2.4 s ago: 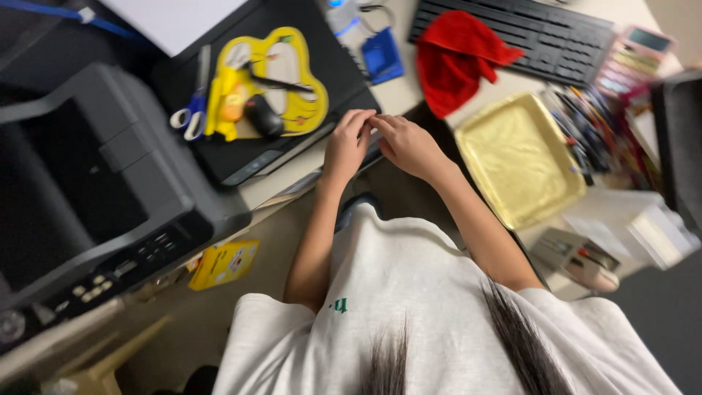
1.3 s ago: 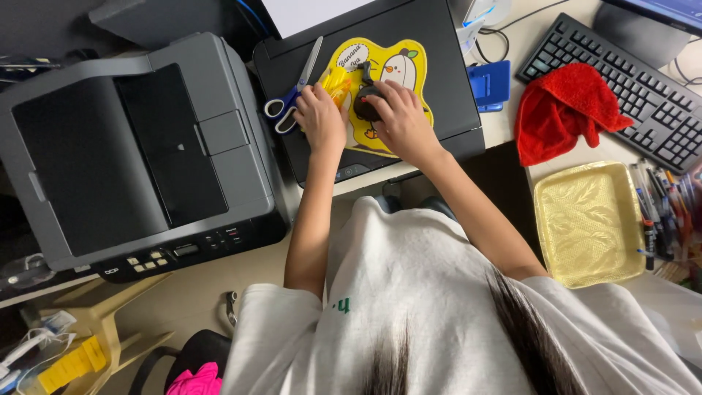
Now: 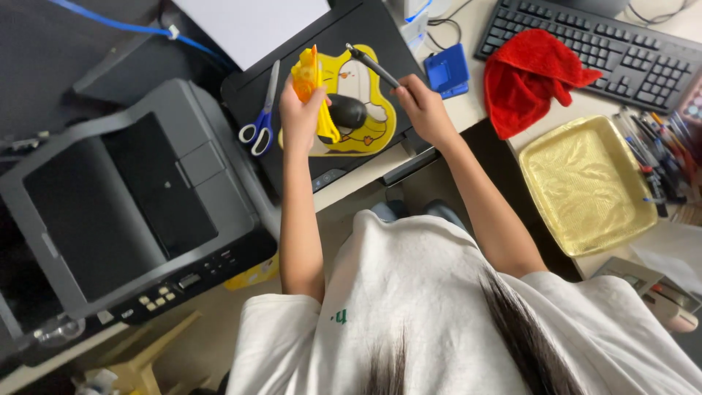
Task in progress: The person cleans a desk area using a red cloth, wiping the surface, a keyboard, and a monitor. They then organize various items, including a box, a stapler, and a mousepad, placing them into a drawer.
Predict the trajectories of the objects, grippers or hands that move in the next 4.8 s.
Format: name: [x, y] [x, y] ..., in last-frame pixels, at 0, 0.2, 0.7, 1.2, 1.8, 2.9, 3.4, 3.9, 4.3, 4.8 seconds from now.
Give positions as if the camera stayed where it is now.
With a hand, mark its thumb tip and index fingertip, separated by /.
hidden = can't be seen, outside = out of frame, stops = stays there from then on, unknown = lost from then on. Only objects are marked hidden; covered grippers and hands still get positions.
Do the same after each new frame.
black pen: [375, 68] [423, 67] [615, 176] outside outside hidden hidden hidden hidden hidden
yellow utility knife: [327, 118] [401, 113] [615, 202] outside outside [695, 341] outside outside outside hidden
orange correction tape dispenser: [308, 72] [383, 72] [626, 163] outside outside outside outside outside [700, 298] [689, 314]
slim yellow marker with dark end: hidden hidden hidden hidden hidden hidden hidden [666, 301] [645, 305] [620, 310]
left hand: [326, 90]/[314, 74] [394, 89]/[391, 67] [599, 178]/[607, 163] outside [692, 278]/[695, 267] [682, 314]/[684, 301] [686, 285]/[684, 275] [684, 286]/[682, 275] [669, 295]/[667, 277] [659, 313]/[655, 297]
right hand: [398, 88]/[397, 90] [435, 102]/[429, 104] [595, 192]/[592, 187] outside outside outside [688, 336]/[699, 320] outside outside [684, 323]/[692, 323]

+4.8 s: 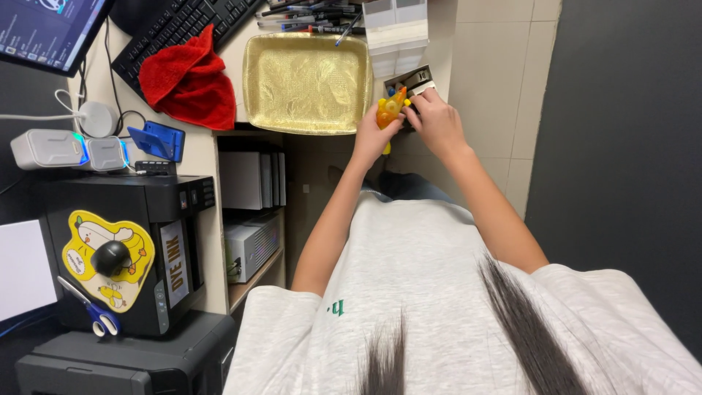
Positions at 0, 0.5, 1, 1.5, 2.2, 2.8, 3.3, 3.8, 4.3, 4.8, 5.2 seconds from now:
orange correction tape dispenser: [391, 108] [395, 108] [394, 106] [367, 84] [382, 91] [373, 95] [381, 88] [387, 103] [397, 97] stops
slim yellow marker with dark end: [386, 145] [394, 141] [400, 137] [396, 102] [398, 103] hidden hidden hidden hidden hidden hidden
left hand: [402, 118]/[393, 109] [407, 119]/[405, 106] [402, 119]/[405, 104] [380, 98]/[384, 82] [394, 102]/[385, 86] [385, 103]/[377, 92] [382, 94]/[386, 86] [392, 104]/[389, 87] [395, 106]/[401, 85] [396, 111]/[393, 92] [392, 109]/[389, 95]
right hand: [407, 110]/[413, 103] [407, 104]/[411, 79] [414, 109]/[414, 63] [405, 120]/[411, 111] [403, 111]/[406, 103] [400, 127]/[397, 114] [412, 115]/[401, 106] [409, 118]/[404, 105] [408, 117]/[416, 110] [407, 110]/[405, 101] [411, 106]/[402, 102]

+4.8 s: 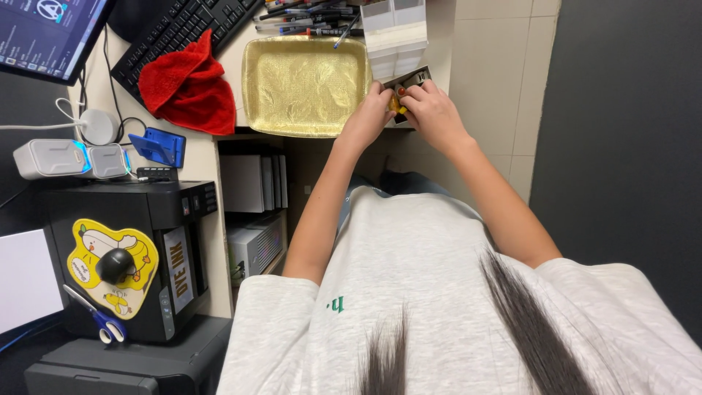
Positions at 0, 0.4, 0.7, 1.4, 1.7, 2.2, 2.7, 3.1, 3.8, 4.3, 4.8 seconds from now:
left hand: [396, 114]/[392, 96] [392, 113]/[389, 98] [390, 113]/[386, 94] [386, 108]/[387, 86] [392, 110]/[400, 95] [395, 108]/[408, 104] [398, 113]/[406, 105] [412, 137]/[408, 106] [405, 143]/[402, 110] [385, 127]/[378, 99] [306, 139]/[300, 126]
right hand: [407, 113]/[405, 104] [411, 109]/[402, 106] [414, 111]/[402, 108] [411, 112]/[402, 109] [409, 116]/[405, 108] [410, 114]/[408, 108] [416, 120]/[407, 110] [421, 116]/[409, 107] [419, 125]/[405, 111] [383, 125]/[368, 107] [319, 154]/[295, 130]

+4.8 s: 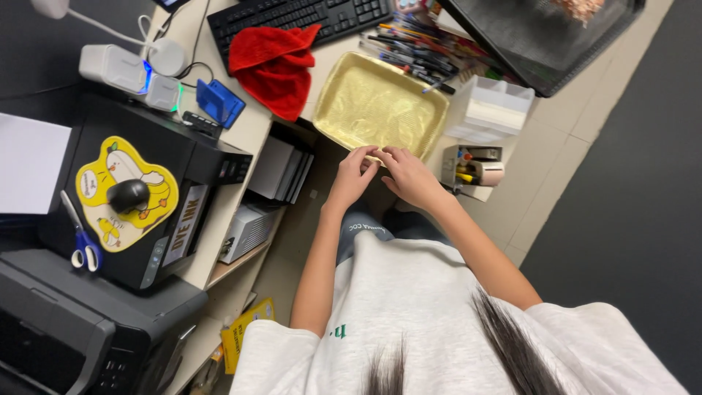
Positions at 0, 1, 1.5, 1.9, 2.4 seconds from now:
red cloth: [272, 66] [263, 65] [238, 76] [214, 57] [318, 91]
left hand: [377, 162]/[377, 148] [224, 137]/[221, 124] [216, 126]/[214, 113] [231, 96]/[197, 68] [284, 59]/[305, 49]
right hand: [384, 180]/[375, 151] [276, 88]/[265, 74] [235, 86]/[228, 65] [221, 59]/[218, 47] [335, 84]/[346, 60]

